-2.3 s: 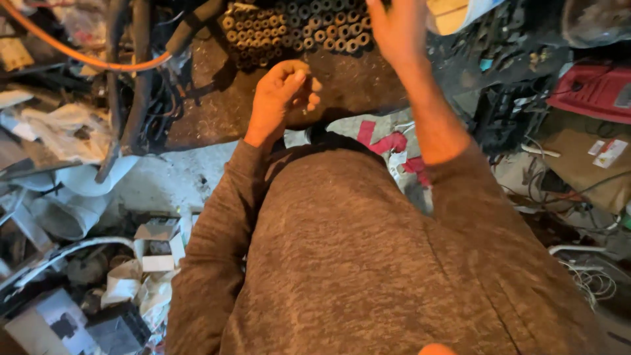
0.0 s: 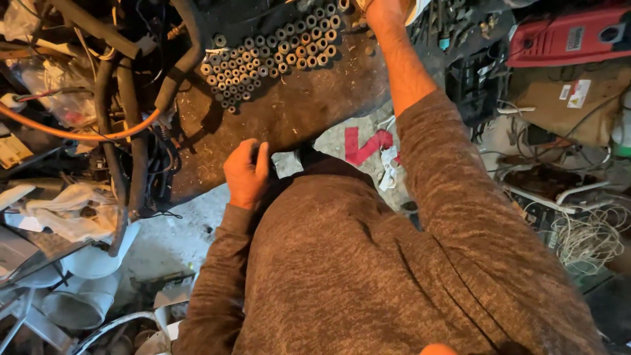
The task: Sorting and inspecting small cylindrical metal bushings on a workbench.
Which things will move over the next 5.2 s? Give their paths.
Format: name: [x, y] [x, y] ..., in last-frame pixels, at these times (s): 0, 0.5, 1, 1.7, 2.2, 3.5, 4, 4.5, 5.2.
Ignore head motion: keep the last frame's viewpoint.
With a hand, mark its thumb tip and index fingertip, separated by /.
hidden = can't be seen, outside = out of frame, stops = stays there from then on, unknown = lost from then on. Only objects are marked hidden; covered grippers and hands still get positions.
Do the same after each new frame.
white plastic bucket: [406, 6] [406, 6] [389, 53] [422, 71] [439, 85] hidden hidden [391, 150] [404, 227]
left hand: [266, 145]/[259, 145] [368, 81]/[359, 67] [387, 58]/[395, 58] [365, 50]/[378, 44] [369, 57]/[375, 55] unknown
right hand: outside [456, 49]/[458, 44] [467, 20]/[470, 34] [489, 53]/[488, 63] [390, 123]/[414, 110] [385, 193]/[375, 187] [390, 264]/[384, 261] [395, 272]/[390, 267] [371, 274]/[368, 272]

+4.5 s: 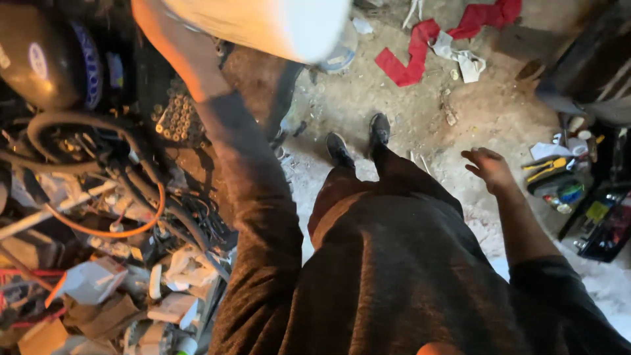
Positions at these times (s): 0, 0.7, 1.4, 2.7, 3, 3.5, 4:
white plastic bucket: [268, 24] [386, 91] [350, 72] [278, 178] [156, 261] outside outside
small metal bushing: hidden hidden hidden hidden [183, 134] [127, 153] [96, 154]
left hand: outside [381, 141]/[384, 132] [358, 104]/[355, 103] [309, 201]/[300, 207] [224, 268]/[215, 282] [77, 307]/[68, 325] [83, 340]/[70, 351]
right hand: [476, 150]/[471, 149] [443, 170]/[442, 170] [459, 110]/[461, 111] [338, 68]/[343, 52] [183, 150]/[168, 136] [124, 164]/[112, 155] [96, 167]/[93, 163]

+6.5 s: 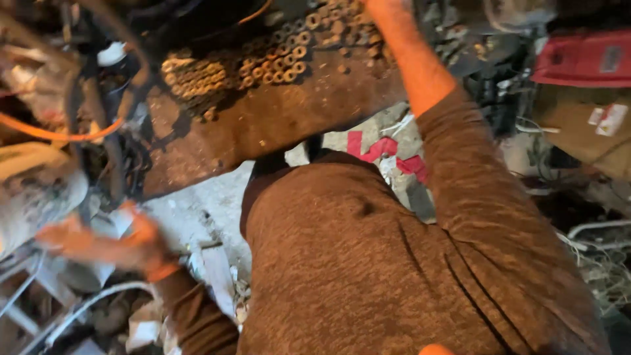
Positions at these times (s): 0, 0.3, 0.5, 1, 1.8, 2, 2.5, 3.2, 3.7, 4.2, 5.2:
large metal bushing: hidden hidden [369, 83] [357, 95] [347, 89] [349, 89] [330, 118] stops
large metal bushing: hidden hidden hidden hidden hidden hidden hidden [361, 111] [369, 124] [359, 94] [341, 106]
left hand: [126, 206]/[64, 229] [283, 146]/[273, 127] [331, 125]/[328, 103] [340, 102]/[334, 91] [332, 95]/[325, 86] [334, 94]/[327, 90] [309, 149]/[298, 152] [352, 129]/[350, 103] [350, 127]/[347, 103] [326, 160]/[322, 151] [312, 160]/[306, 153]

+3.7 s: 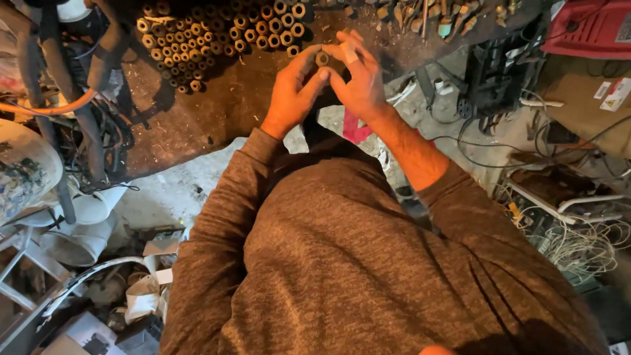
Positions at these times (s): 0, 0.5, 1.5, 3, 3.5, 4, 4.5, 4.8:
large metal bushing: [322, 59] [315, 24] [292, 41] stops
left hand: [326, 73]/[321, 45] [305, 116]/[300, 106] [289, 117]/[282, 110] [211, 102]/[199, 97] [212, 101]/[204, 97] [212, 101]/[203, 98] [205, 100]/[197, 91] [211, 104]/[204, 97]
right hand: [330, 68]/[331, 43] [314, 33]/[321, 16] [307, 10]/outside [235, 90]/[233, 79] [235, 94]/[240, 79] [237, 93]/[239, 80] [244, 98]/[246, 80] [249, 91]/[249, 82]

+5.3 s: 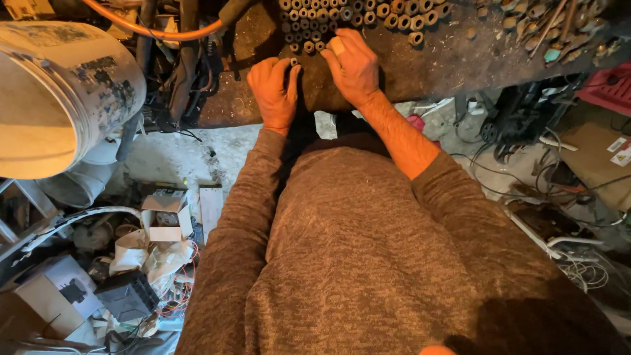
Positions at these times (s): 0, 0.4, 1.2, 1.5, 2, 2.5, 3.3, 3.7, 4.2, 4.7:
small metal bushing: [320, 46] [340, 20] stops
small metal bushing: [294, 61] [307, 54] [328, 21] stops
large metal bushing: hidden hidden hidden hidden outside [458, 4] outside stops
left hand: [298, 67]/[288, 58] [305, 63]/[295, 56] [336, 44]/[326, 32] [253, 39]/[232, 32] [229, 47]/[205, 32] [239, 40]/[234, 32] [243, 49]/[240, 36] [249, 50]/[248, 33] [260, 54]/[258, 39] [290, 67]/[286, 64]
right hand: [325, 51]/[332, 44] [340, 62]/[345, 55] outside outside outside [450, 15]/[458, 4] [445, 3]/outside outside [443, 6]/outside [449, 5]/outside

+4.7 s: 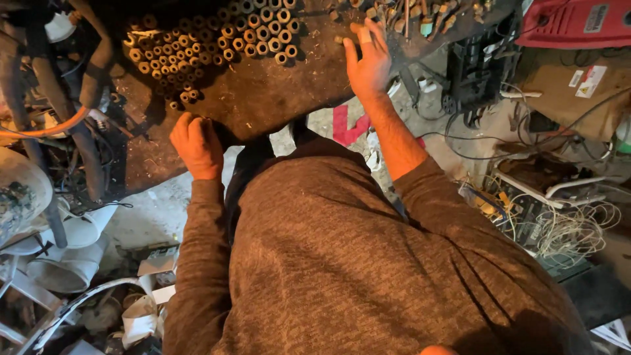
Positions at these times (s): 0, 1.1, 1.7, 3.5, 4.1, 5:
small metal bushing: [205, 120] [187, 118] [187, 118] [187, 118] [252, 86] hidden
small metal bushing: hidden hidden hidden [286, 115] [277, 106] [263, 91]
left hand: [209, 122]/[204, 119] [235, 137]/[218, 124] [236, 137]/[226, 122] [295, 118]/[289, 112] [259, 99]/[251, 90] [267, 102]/[261, 91]
right hand: [347, 40]/[354, 28] [346, 42]/[355, 32] [342, 42]/[350, 35] [406, 9]/[406, 7] [276, 91]/[279, 78] [279, 75]/[284, 70]

